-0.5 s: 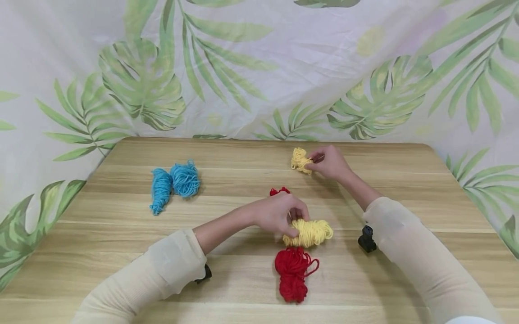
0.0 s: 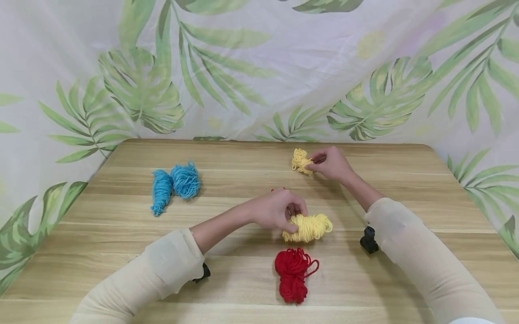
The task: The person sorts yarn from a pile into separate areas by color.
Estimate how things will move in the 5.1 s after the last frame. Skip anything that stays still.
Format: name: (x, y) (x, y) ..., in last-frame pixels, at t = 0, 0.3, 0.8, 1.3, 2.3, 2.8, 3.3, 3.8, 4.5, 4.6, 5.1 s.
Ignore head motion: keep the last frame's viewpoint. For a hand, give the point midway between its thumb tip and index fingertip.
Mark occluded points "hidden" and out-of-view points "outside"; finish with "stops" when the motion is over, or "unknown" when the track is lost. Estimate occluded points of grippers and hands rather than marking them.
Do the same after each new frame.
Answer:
large yellow yarn skein: (308, 229) (308, 222) (305, 213) (301, 200) (292, 178) (285, 170) (280, 165) stops
left hand: (290, 223) (290, 218) (287, 209) (282, 199) (273, 180) (269, 170) (266, 164) (265, 163) (268, 162) stops

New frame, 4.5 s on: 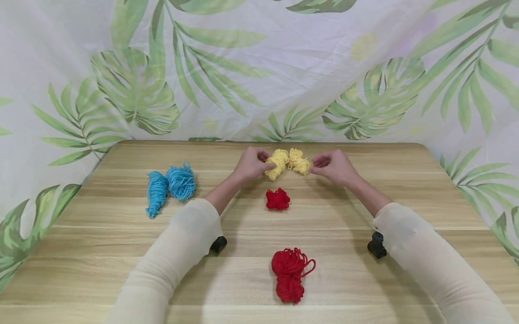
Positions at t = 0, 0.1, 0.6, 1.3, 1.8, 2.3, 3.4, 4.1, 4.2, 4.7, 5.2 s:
left hand: (264, 163) (265, 162) (266, 163) (263, 165) (261, 168) (262, 171) (264, 183) (260, 186) (260, 186) (257, 187) (255, 188)
right hand: (301, 166) (301, 166) (301, 165) (302, 167) (302, 170) (302, 174) (296, 193) (287, 215) (286, 218) (283, 241) (282, 258)

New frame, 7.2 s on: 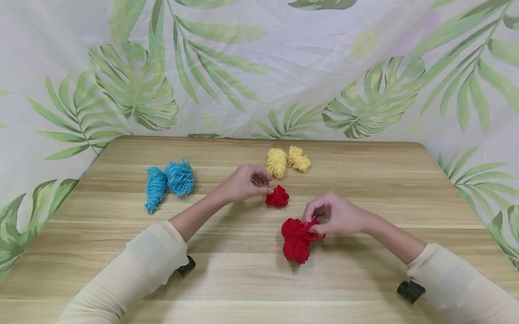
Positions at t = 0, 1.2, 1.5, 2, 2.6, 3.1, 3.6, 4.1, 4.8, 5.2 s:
large red yarn skein: (298, 239) (316, 210) (320, 205) (331, 194) (345, 185) (352, 182) (361, 176) (369, 174) (379, 173) (380, 173)
left hand: (261, 187) (268, 191) (269, 192) (269, 195) stops
right hand: (299, 229) (319, 204) (322, 199) (333, 190) (347, 182) (354, 178) (362, 174) (370, 171) (378, 169) (381, 170)

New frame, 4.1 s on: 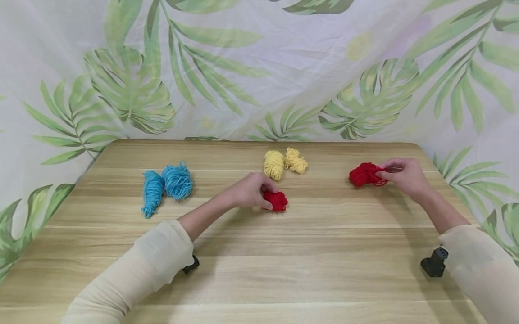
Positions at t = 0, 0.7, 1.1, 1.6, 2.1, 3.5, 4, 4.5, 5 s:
small red yarn bundle: (276, 202) (276, 202) (276, 201) (281, 201) (291, 199) (324, 191) (333, 190) (338, 189) (345, 187)
left hand: (264, 201) (265, 200) (265, 200) (270, 199) (280, 197) (312, 189) (321, 189) (326, 188) (332, 185)
right hand: (366, 172) (374, 170) stops

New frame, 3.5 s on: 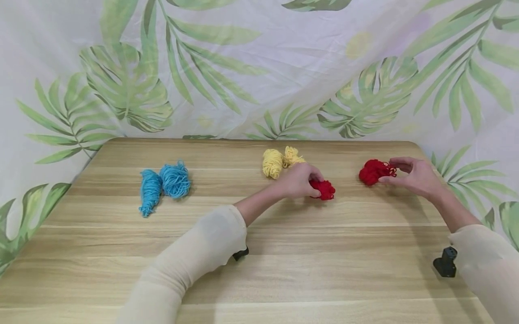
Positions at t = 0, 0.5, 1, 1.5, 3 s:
small red yarn bundle: (324, 190) (332, 189) (337, 188) (344, 186) (353, 181)
left hand: (311, 188) (320, 188) (325, 186) (331, 184) (341, 179)

